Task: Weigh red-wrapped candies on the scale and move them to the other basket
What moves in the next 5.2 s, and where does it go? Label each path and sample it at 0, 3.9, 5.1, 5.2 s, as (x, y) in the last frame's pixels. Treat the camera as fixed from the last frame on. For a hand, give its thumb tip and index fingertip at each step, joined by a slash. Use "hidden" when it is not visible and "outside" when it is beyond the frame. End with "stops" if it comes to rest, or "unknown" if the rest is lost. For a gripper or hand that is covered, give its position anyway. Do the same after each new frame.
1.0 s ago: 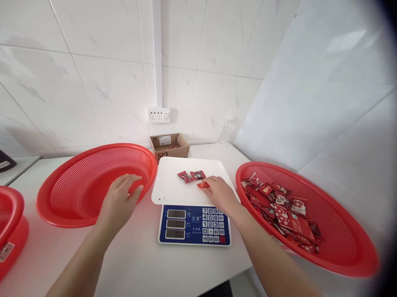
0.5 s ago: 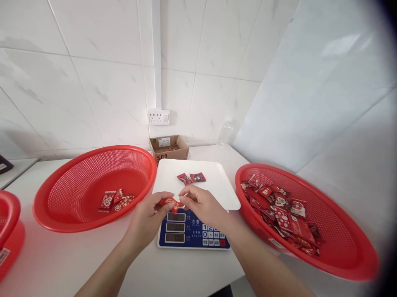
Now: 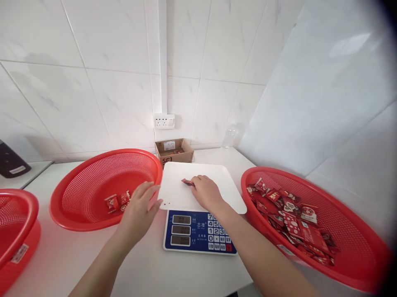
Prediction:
handful of red-wrapped candies: hidden (255, 188) (185, 215) (183, 215)
right hand: (192, 186)/(190, 187) (254, 176)/(251, 177) (196, 199)/(196, 206) (197, 195)/(197, 204)

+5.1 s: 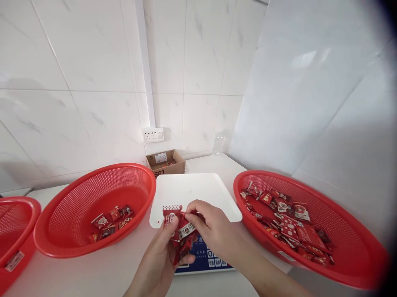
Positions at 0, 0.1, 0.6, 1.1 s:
handful of red-wrapped candies: (178, 233) (176, 232) (170, 228) (165, 228)
red candy with white label: (186, 230) (186, 224) (182, 210) (195, 198)
left hand: (179, 216)/(184, 213) (177, 216)/(182, 212) (171, 222)/(171, 217) (164, 222)/(165, 219)
right hand: (187, 213)/(188, 221) (188, 209)/(189, 218) (188, 197)/(189, 202) (201, 192)/(198, 188)

